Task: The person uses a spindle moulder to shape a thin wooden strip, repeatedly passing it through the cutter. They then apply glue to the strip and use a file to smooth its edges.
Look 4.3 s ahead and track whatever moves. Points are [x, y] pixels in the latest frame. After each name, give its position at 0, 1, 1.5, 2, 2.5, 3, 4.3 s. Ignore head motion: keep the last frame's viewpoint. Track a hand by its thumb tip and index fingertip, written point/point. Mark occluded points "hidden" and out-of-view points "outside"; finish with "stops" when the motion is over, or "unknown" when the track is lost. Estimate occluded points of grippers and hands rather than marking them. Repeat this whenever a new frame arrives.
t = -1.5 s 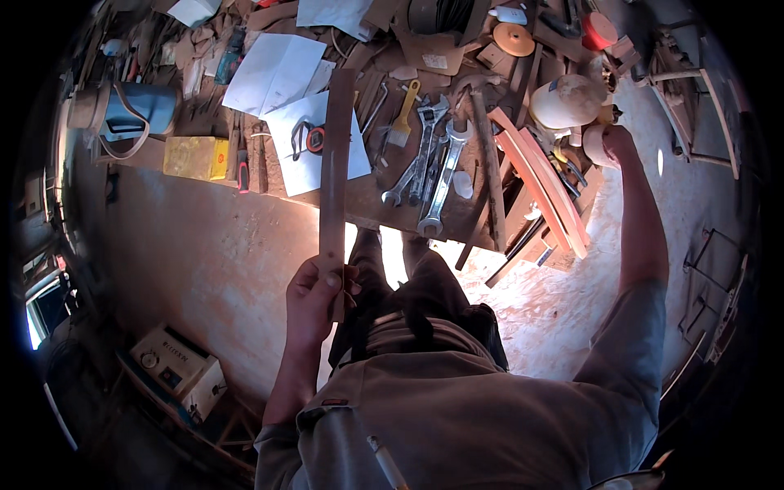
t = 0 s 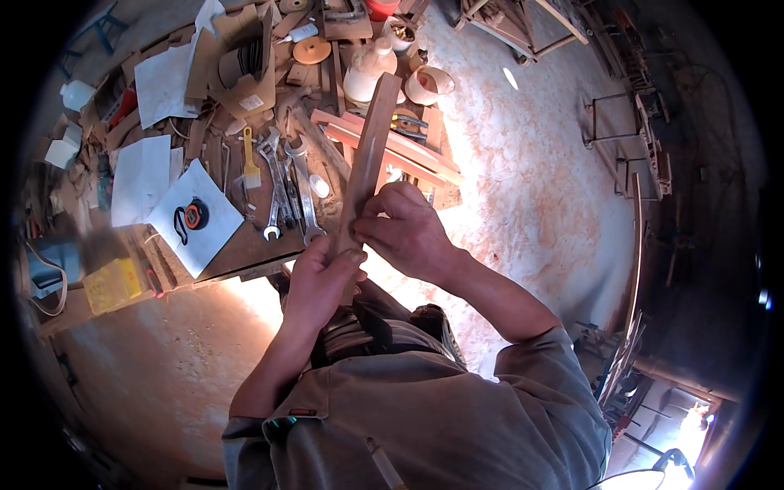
thin wooden strip with slots: [365, 178] [379, 181] [391, 184] [395, 190] [394, 194] [398, 195] [267, 210]
left hand: [354, 253]/[357, 245] [369, 252]/[370, 245] [375, 255]/[378, 246] [379, 262]/[381, 252] [379, 265]/[380, 257] [379, 269]/[382, 258] [284, 289]/[284, 278]
right hand: [365, 239]/[361, 229] [384, 238]/[384, 228] [397, 270]/[395, 259] [401, 271]/[401, 257] [397, 287]/[400, 277] [400, 283]/[401, 275] [439, 81]/[440, 75]

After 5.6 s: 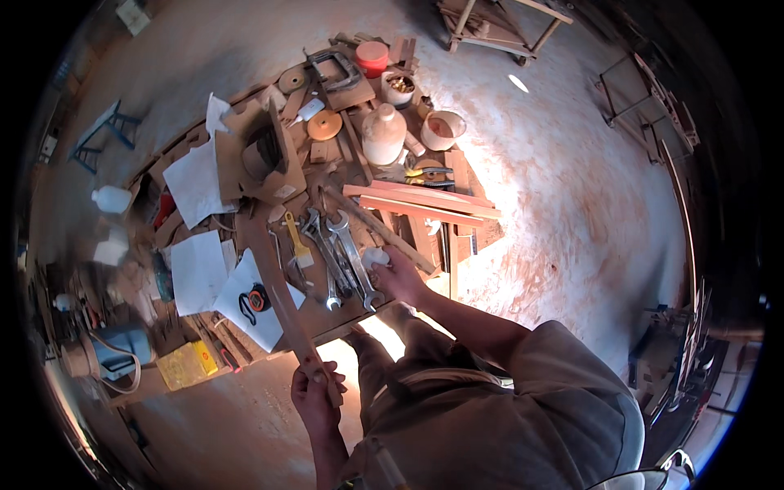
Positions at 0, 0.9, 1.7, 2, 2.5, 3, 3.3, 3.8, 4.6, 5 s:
thin wooden strip with slots: [284, 309] [342, 275] [370, 269] [367, 271] [373, 273] [378, 275] [350, 285] [322, 333] [287, 323] [292, 306]
small white glue bottle: [376, 260] [411, 306] [421, 317] [423, 316] [426, 321] [433, 318] [432, 280] [374, 262] [375, 249] [366, 253]
left hand: [318, 373]/[318, 363] [359, 339]/[361, 329] [386, 332]/[384, 318] [384, 334]/[383, 320] [389, 337]/[387, 323] [391, 339]/[391, 328] [371, 348]/[371, 337] [339, 372]/[343, 363] [314, 377]/[317, 369] [317, 368]/[316, 357]
right hand: [374, 267]/[374, 257] [414, 321]/[407, 299] [428, 325]/[424, 309] [430, 323]/[425, 307] [432, 328]/[428, 312] [440, 318]/[429, 303] [440, 282]/[426, 268] [378, 268]/[375, 257] [379, 257]/[386, 246] [360, 277]/[361, 259]

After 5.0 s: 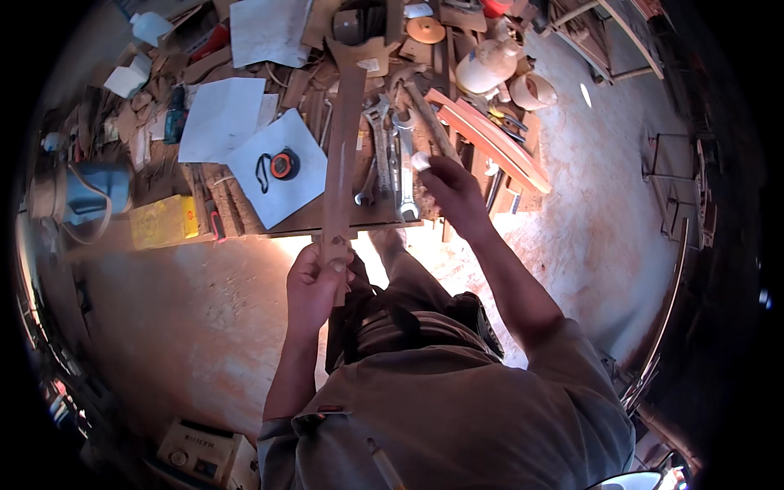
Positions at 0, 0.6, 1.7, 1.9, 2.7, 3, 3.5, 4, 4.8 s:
thin wooden strip with slots: [338, 178] [446, 185] [359, 179] [351, 183] [364, 170] [371, 173] [378, 175] [382, 177] [350, 176]
small white glue bottle: [420, 162] [420, 162] [420, 162] [420, 162] [421, 241] [414, 253] [414, 254] [417, 252] [432, 154]
left hand: [339, 259]/[339, 246] [399, 264]/[381, 234] [358, 273]/[358, 277] [356, 269]/[357, 274] [364, 255]/[363, 253] [369, 256]/[367, 252] [376, 256]/[372, 253] [379, 256]/[374, 254] [341, 261]/[325, 253]
right hand: [424, 177]/[427, 162] [466, 164]/[449, 158] [452, 195]/[454, 184] [421, 183]/[433, 160] [422, 253]/[416, 232] [415, 268]/[412, 247] [415, 268]/[415, 250] [419, 265]/[415, 246] [431, 161]/[437, 153]

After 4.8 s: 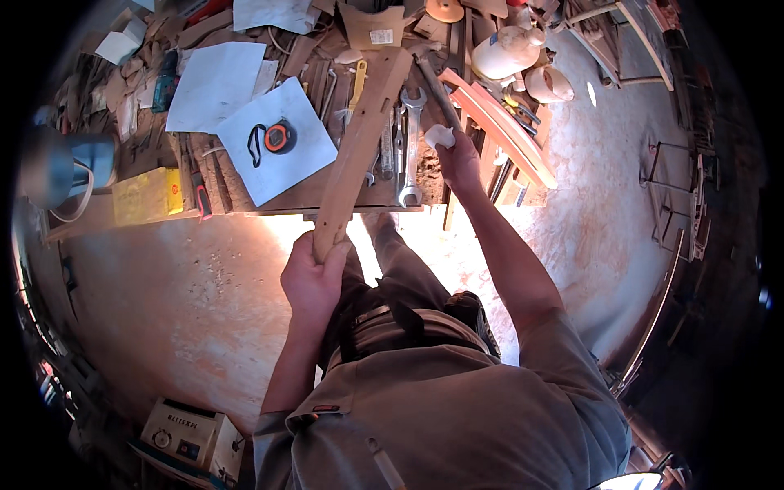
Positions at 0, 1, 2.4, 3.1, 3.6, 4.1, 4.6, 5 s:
thin wooden strip with slots: [354, 153] [357, 156] [349, 165] [352, 165] [351, 164] [355, 165] [382, 165] [386, 168]
left hand: [339, 246]/[321, 236] [344, 245]/[339, 241] [337, 252]/[333, 250] [341, 252]/[335, 247] [340, 252]/[336, 248] [344, 251]/[340, 245] [367, 251]/[365, 248] [374, 254]/[371, 249]
right hand: [439, 145]/[445, 137] [437, 152]/[444, 139] [430, 144]/[443, 134] [435, 172]/[437, 171] [435, 171]/[436, 168] [439, 176]/[437, 174] [382, 238]/[377, 230] [384, 240]/[380, 231]

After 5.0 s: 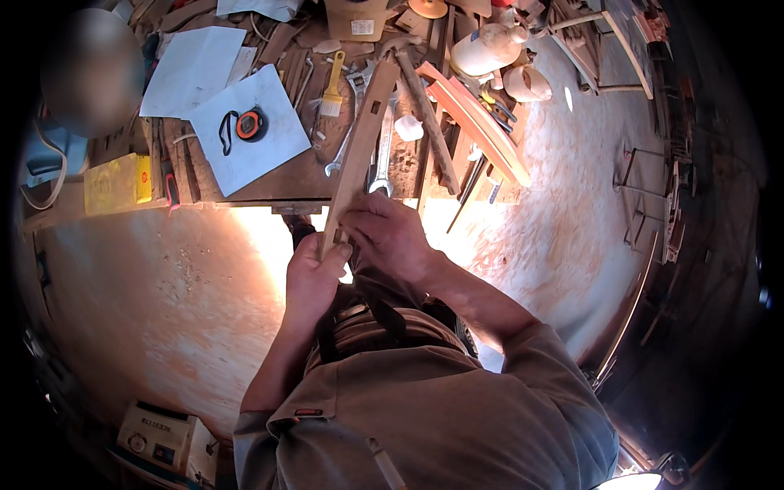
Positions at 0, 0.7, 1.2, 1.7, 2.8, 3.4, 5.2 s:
thin wooden strip with slots: [358, 158] [359, 158] [362, 158] [362, 156] [334, 152] stops
small white glue bottle: [409, 129] [409, 129] [409, 129] [409, 129] [410, 128] [424, 188] [427, 139]
left hand: [343, 246]/[340, 241] [344, 246]/[342, 243] [346, 247]/[344, 241] [345, 242]/[344, 240] [323, 237]/[323, 236] stops
right hand: [353, 231]/[349, 221] [364, 261]/[363, 254] [368, 263]/[376, 255] [371, 263]/[376, 254] [406, 140]/[418, 122] [416, 201]/[415, 178] [424, 153]/[432, 139]

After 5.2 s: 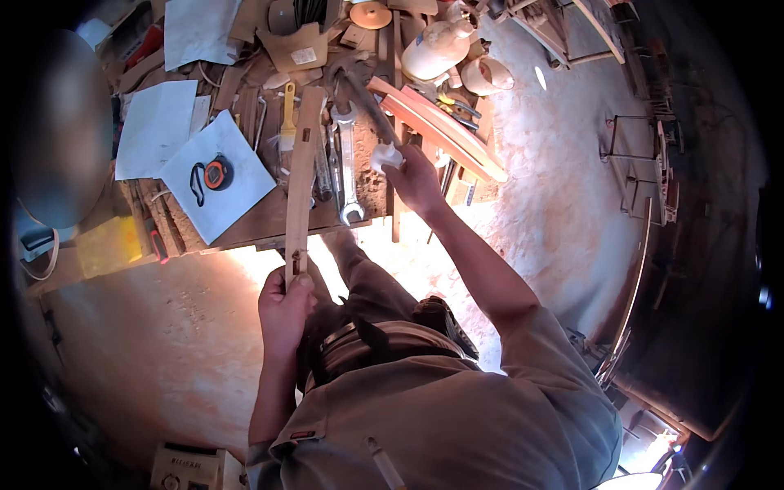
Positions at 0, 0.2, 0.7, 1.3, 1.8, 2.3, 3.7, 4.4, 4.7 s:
thin wooden strip with slots: [299, 189] [291, 181] [287, 179] [293, 181] [303, 186] [320, 182] [303, 180] stops
small white glue bottle: [387, 157] [370, 147] [370, 150] [369, 149] [369, 149] [369, 149] [369, 149] [357, 240] [349, 256]
left hand: [304, 275]/[305, 273] [293, 272]/[295, 271] [289, 270]/[291, 270] [294, 270]/[296, 271] [305, 272]/[305, 266] [318, 270]/[318, 267] [305, 269]/[307, 265] stops
right hand: [389, 170]/[395, 155] [373, 154]/[380, 146] [381, 162]/[387, 144] [386, 190]/[384, 188] [357, 213]/[354, 207] [326, 252]/[320, 244] [374, 173]/[386, 147] [356, 257]/[352, 237] [350, 272]/[349, 254]

